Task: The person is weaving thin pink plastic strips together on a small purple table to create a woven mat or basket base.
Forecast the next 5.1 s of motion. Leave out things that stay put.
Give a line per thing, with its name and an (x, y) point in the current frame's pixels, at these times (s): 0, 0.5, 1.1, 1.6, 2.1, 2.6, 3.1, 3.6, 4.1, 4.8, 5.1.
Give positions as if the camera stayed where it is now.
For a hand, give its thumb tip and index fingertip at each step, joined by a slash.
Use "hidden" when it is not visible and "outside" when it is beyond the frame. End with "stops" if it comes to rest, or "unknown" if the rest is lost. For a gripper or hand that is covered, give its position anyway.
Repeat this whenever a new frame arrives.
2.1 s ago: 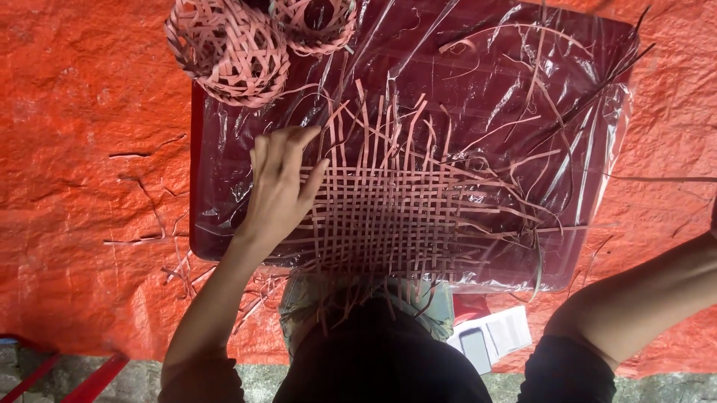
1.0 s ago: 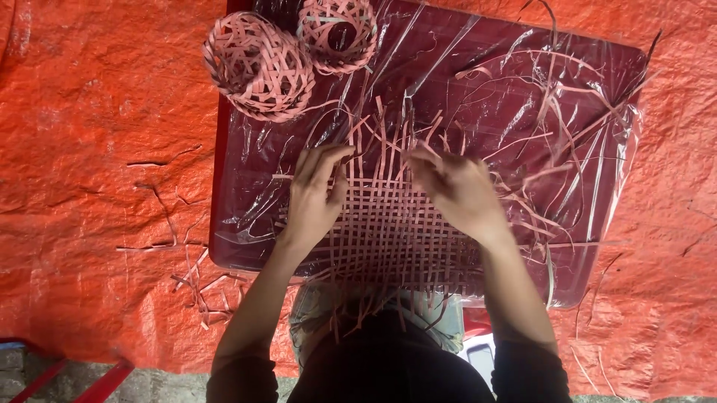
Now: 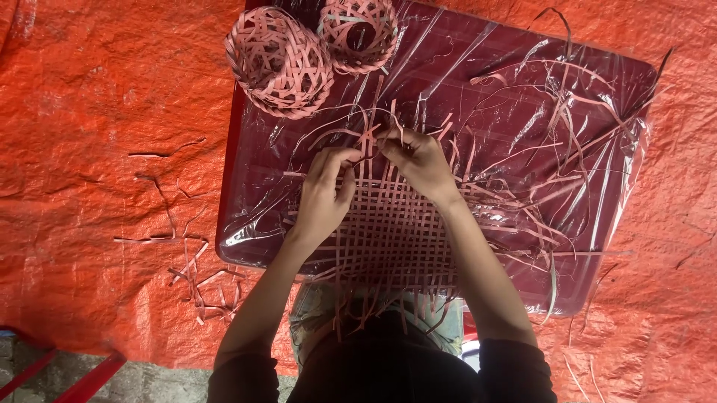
long thin pink plastic strip: (370, 111) (370, 117) (403, 110) (397, 106) (392, 109) (394, 111) (381, 117) (374, 123) (383, 128) (436, 158) (434, 159)
left hand: (346, 173)/(359, 154) (361, 170)/(355, 159) (356, 160)/(345, 145) (350, 164)/(350, 150) (359, 162)/(351, 147) (362, 188)/(356, 139) (363, 193)/(338, 129) (328, 165)/(335, 154) (382, 200)/(370, 159) (378, 217)/(391, 160) (386, 221)/(385, 158)
right hand: (379, 144)/(371, 142) (369, 148)/(372, 149) (414, 161)/(408, 160) (403, 156)/(392, 152) (405, 158)/(396, 158) (408, 162)/(398, 157) (383, 165)/(377, 157) (370, 163)/(373, 161) (373, 170)/(372, 155) (450, 174)/(449, 167) (444, 180)/(443, 176)

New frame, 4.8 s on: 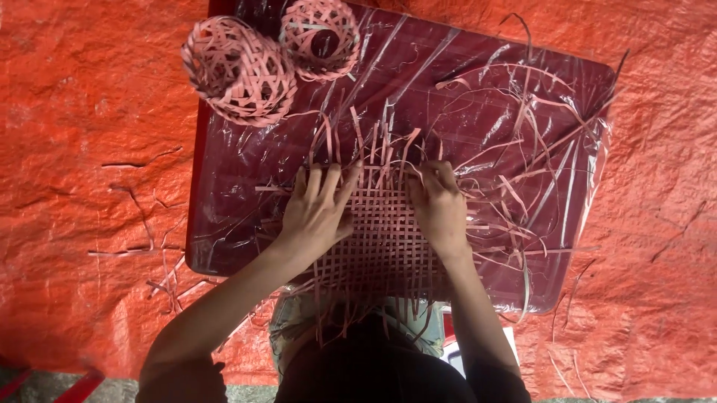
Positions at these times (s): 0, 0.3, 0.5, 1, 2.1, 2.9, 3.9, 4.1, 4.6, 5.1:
long thin pink plastic strip: (401, 163) (400, 164) (402, 166) (396, 176) (387, 174) (537, 204) (428, 184) (426, 182) (569, 153) (361, 223)
left hand: (348, 224)/(357, 166) (357, 227)/(352, 164) (360, 228)/(350, 172) (361, 230)/(350, 173) (355, 227)/(365, 181) (361, 223)/(346, 177) (366, 225)/(347, 182) (365, 224)/(348, 182) (310, 215)/(312, 184) (314, 203)/(336, 185)
right hand: (416, 179)/(414, 172) (411, 184)/(410, 181) (410, 185)/(408, 182) (402, 191)/(402, 180) (393, 197)/(392, 184) (445, 198)/(451, 176) (427, 198)/(426, 183) (426, 197)/(425, 183) (512, 208)/(504, 193) (371, 230)/(354, 225)

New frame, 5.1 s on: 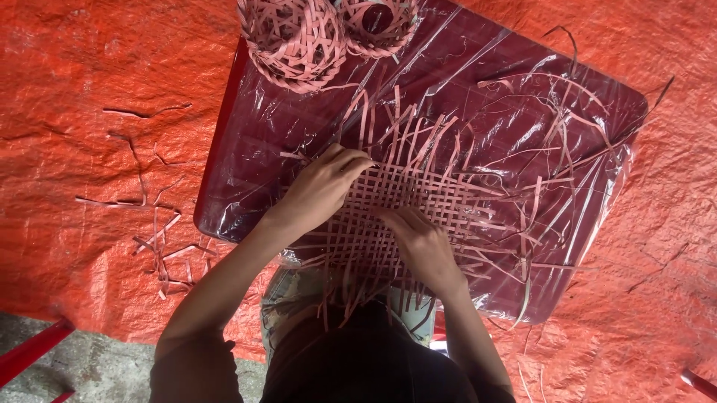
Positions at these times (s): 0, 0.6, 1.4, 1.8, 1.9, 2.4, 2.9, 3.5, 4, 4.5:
long thin pink plastic strip: (387, 209) (381, 186) (396, 199) (391, 196) (390, 196) (393, 201) (389, 200) hidden hidden hidden
left hand: (342, 181)/(369, 166) (347, 185)/(381, 164) (380, 210)/(396, 166) (378, 209)/(400, 165) (377, 210)/(399, 165) (347, 174)/(364, 141) (336, 174)/(338, 149) (326, 186)/(337, 168) (330, 188)/(342, 163) (338, 190)/(351, 160)
right hand: (395, 218)/(378, 210) (389, 209)/(380, 186) (410, 200)/(415, 162) (409, 195)/(408, 165) (407, 196)/(406, 166) (399, 198)/(400, 170) (395, 199)/(397, 169) (365, 224)/(329, 228) (362, 221)/(336, 225) (365, 223)/(344, 227)

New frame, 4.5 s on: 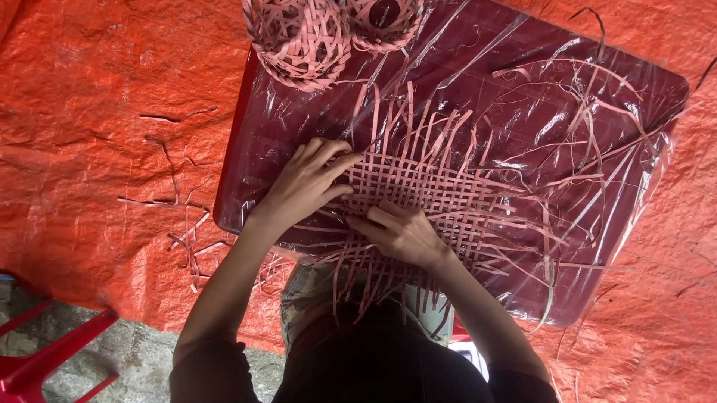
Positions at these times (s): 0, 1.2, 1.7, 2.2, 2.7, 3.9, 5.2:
long thin pink plastic strip: hidden hidden hidden hidden hidden (643, 255) (618, 227)
left hand: (349, 188)/(361, 158) (329, 178)/(347, 152) (357, 188)/(365, 168) (369, 190)/(371, 160) (396, 205)/(399, 157) (413, 269)/(448, 226) (387, 282)/(414, 245)
right hand: (376, 220)/(354, 224) (378, 221)/(357, 221) (376, 225)/(360, 221) (377, 230)/(363, 224) (454, 181)/(451, 171) (606, 282)/(614, 273) (623, 235)/(605, 229)

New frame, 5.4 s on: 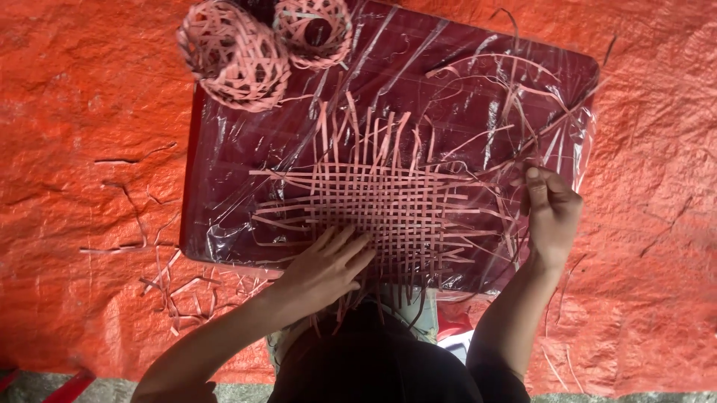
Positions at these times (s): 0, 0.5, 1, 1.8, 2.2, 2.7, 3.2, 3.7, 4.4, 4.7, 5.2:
long thin pink plastic strip: (518, 163) (507, 165) (554, 200) (363, 156) (357, 146) (360, 151) (360, 155) (395, 150) (370, 151) (382, 155) (364, 173)
pink woven lattice mat: (376, 223) (378, 225) (382, 229) (376, 230) (375, 232) (376, 231) (377, 231) (378, 234) (377, 246) stops
left hand: (358, 285)/(374, 248) (319, 203)/(336, 167) (330, 206)/(341, 162) (322, 172)/(323, 162) (325, 174)/(325, 165) (329, 179)/(329, 167) (330, 176)/(326, 172) (333, 190)/(357, 177) (365, 171)/(368, 165) (368, 173)/(363, 170) (354, 194)/(365, 192)
right hand: (532, 175)/(518, 181) (531, 179)/(518, 182) (523, 231)/(509, 221) (373, 178)/(360, 176) (362, 169)/(350, 172) (364, 161)/(350, 167) (367, 154)/(352, 155) (407, 153)/(392, 153) (384, 170)/(372, 171) (396, 164)/(383, 167) (372, 174)/(367, 174)

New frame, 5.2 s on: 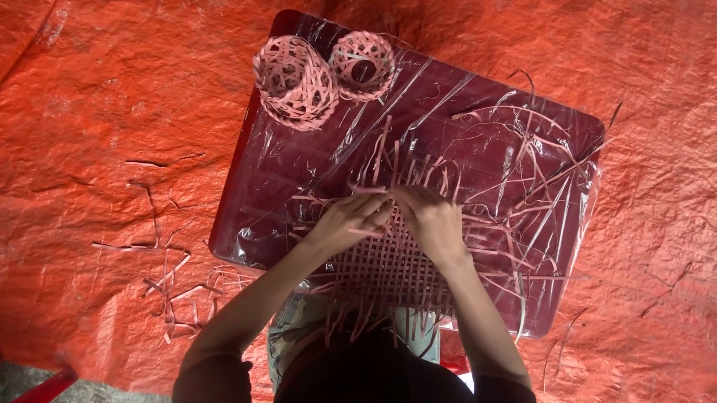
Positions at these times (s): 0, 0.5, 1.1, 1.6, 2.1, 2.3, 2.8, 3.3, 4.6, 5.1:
long thin pink plastic strip: (392, 190) (375, 184) (370, 188) (367, 182) (379, 178) (378, 176) (379, 177) (373, 176) (361, 182) (357, 186)
left hand: (380, 209)/(391, 208) (336, 188)/(354, 165) (340, 194)/(346, 189) (335, 197)/(348, 176) (365, 207)/(364, 187) (364, 208)/(363, 186) (365, 205)/(360, 189) (328, 190)/(347, 178) (350, 190)/(350, 183) (349, 190)/(343, 190)
right hand: (399, 192)/(394, 192) (387, 192)/(388, 191) (387, 192)/(387, 194) (384, 195)/(382, 190) (397, 199)/(394, 195) (393, 200)/(393, 194) (395, 199)/(391, 198) (402, 191)/(391, 185) (374, 187)/(367, 183) (363, 189)/(365, 182)

